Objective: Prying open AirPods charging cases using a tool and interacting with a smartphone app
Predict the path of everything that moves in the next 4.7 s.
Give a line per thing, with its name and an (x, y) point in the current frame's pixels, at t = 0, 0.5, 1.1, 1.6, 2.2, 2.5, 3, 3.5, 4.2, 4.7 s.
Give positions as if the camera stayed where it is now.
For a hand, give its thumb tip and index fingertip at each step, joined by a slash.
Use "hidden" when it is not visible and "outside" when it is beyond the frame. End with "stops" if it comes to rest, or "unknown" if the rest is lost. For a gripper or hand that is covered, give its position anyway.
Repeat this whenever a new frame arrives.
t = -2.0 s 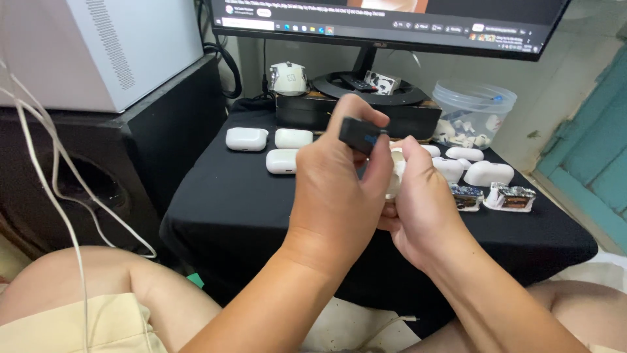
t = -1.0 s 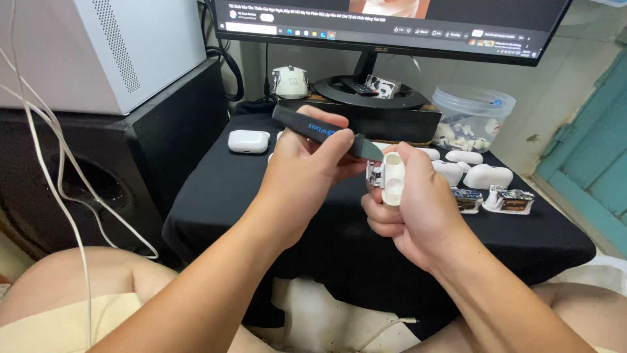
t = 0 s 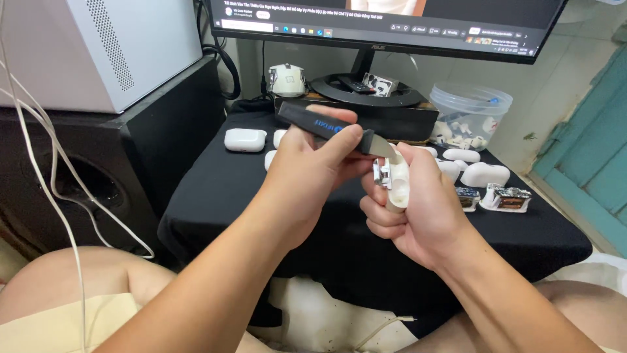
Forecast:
black iFixit pry tool: (335, 129) (333, 120) (341, 129) (323, 127) (319, 142) (344, 144) (333, 133) (329, 125) (326, 134) (318, 145)
white AirPods case outer shell: (397, 198) (392, 193) (386, 190) (387, 191) (396, 198) (392, 194) (397, 200) (393, 193) (384, 192) (392, 190)
left hand: (356, 128)/(354, 121) (361, 126)/(359, 121) (369, 135)/(368, 129) (355, 130)/(349, 128) (339, 136)/(334, 131) (370, 142)/(371, 136) (356, 130)/(351, 123) (359, 128)/(357, 126) (356, 135)/(349, 133) (343, 138)/(336, 134)
right hand: (390, 151)/(380, 181) (398, 146)/(378, 166) (397, 147)/(378, 169) (395, 149)/(381, 173) (388, 154)/(382, 176) (389, 150)/(388, 176) (385, 158)/(376, 177) (397, 149)/(388, 173) (400, 152)/(382, 166) (386, 151)/(393, 180)

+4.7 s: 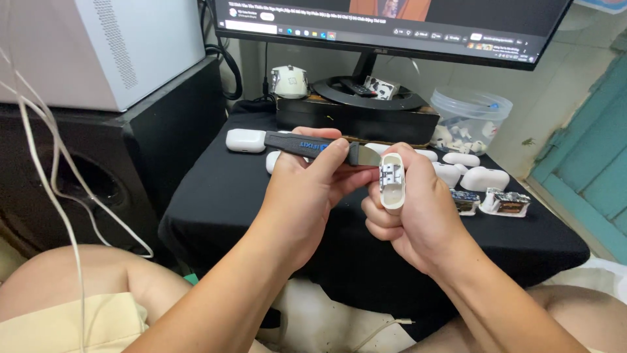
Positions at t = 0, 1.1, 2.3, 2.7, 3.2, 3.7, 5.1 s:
black iFixit pry tool: (319, 148) (332, 148) (367, 129) (331, 118) (355, 105) (318, 127) (343, 134)
white AirPods case outer shell: (393, 194) (407, 194) (400, 196) (400, 197) (394, 201) (395, 200) (381, 179)
AirPods case insert with green circuit board: (393, 182) (409, 179) (401, 180) (399, 180) (392, 185) (392, 185) (380, 167)
small metal case hinge: (391, 175) (408, 170) (401, 170) (400, 172) (390, 177) (390, 177) (368, 159)
left hand: (345, 142)/(338, 138) (356, 139)/(348, 134) (386, 137)/(389, 131) (358, 124)/(354, 115) (374, 135)/(379, 124) (348, 127)/(342, 125) (352, 144)/(352, 170)
right hand: (387, 155)/(394, 184) (399, 154)/(402, 182) (395, 158)/(398, 180) (389, 159)/(384, 179) (379, 160)/(383, 178) (376, 168)/(369, 178) (394, 148)/(371, 152)

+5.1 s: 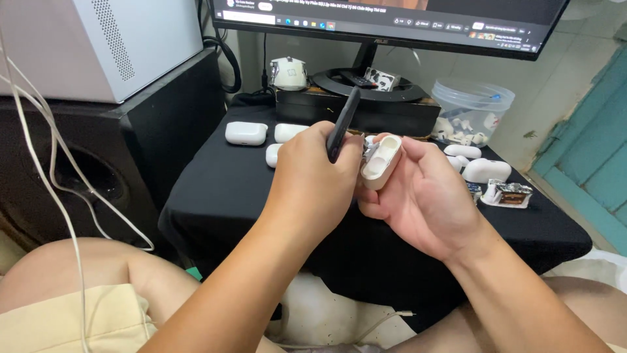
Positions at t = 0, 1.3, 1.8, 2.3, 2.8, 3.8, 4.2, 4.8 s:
black iFixit pry tool: (343, 125) (380, 129) (323, 135) (332, 136) (336, 146) (329, 140) (327, 133) (336, 124)
AirPods case insert with green circuit board: (381, 158) (380, 163) (374, 164) (378, 165) (383, 160) (383, 168) (387, 170) (384, 175)
small metal case hinge: (368, 150) (398, 181) (387, 175) (390, 174) (393, 173) (400, 177) (403, 180) (400, 189)
left hand: (353, 135)/(352, 161) (386, 165)/(368, 168) (361, 137)/(363, 126) (369, 134)/(371, 131) (371, 138)/(371, 135) (367, 134)/(362, 132) (359, 127)/(354, 124) (367, 125)/(365, 128)
right hand: (395, 139)/(372, 143) (389, 140)/(377, 150) (391, 129)/(355, 151) (392, 129)/(349, 149) (393, 132)/(368, 148) (384, 139)/(367, 156) (385, 142)/(366, 172) (382, 153)/(362, 167)

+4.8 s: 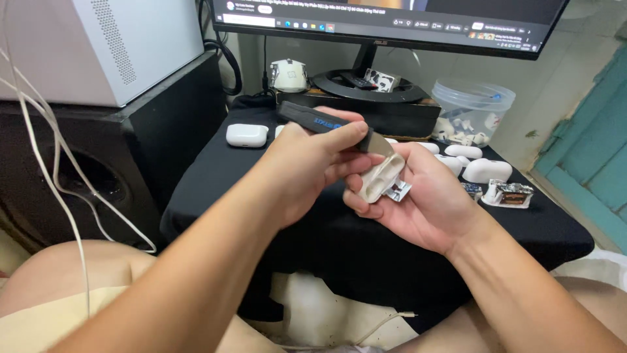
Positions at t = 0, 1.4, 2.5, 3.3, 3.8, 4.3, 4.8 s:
black iFixit pry tool: (333, 126) (327, 121) (250, 187) stops
white AirPods case outer shell: (381, 182) (382, 174) (381, 169) (372, 164) (381, 126) (376, 167) (387, 162)
AirPods case insert with green circuit board: (382, 176) (383, 168) (381, 160) (356, 142) (344, 146) stops
small metal case hinge: (398, 190) (397, 181) (398, 171) (340, 125) (328, 130) stops
left hand: (364, 127)/(363, 130) (359, 140)/(361, 136) (300, 185)/(268, 165) (343, 141)/(339, 144) (330, 143)/(326, 149) stops
right hand: (379, 155)/(360, 168) (379, 144)/(362, 160) (394, 145)/(377, 155) (381, 135)/(363, 140) (367, 141)/(377, 126) (374, 173)/(371, 166) (391, 170)/(391, 157)

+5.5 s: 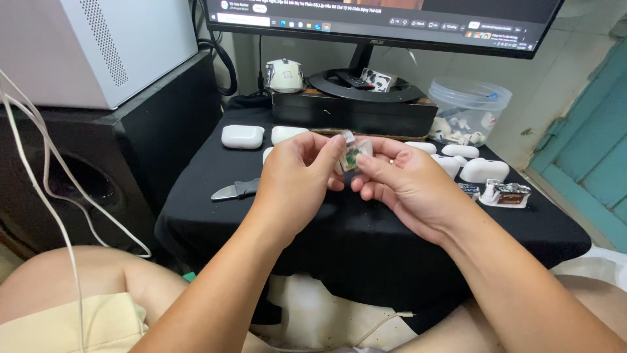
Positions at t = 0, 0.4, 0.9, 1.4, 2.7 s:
AirPods case insert with green circuit board: (355, 156) (354, 157) (432, 202) (445, 195) (418, 174)
small metal case hinge: (346, 138) (342, 134) (396, 181) (399, 182) (389, 181)
left hand: (341, 138)/(345, 154) (335, 142)/(342, 150) (388, 186)/(382, 197) (389, 184)/(391, 187) (375, 179)/(379, 163)
right hand: (354, 154)/(346, 141) (358, 153)/(351, 136) (460, 197)/(429, 187) (460, 199)/(442, 174) (425, 181)/(430, 140)

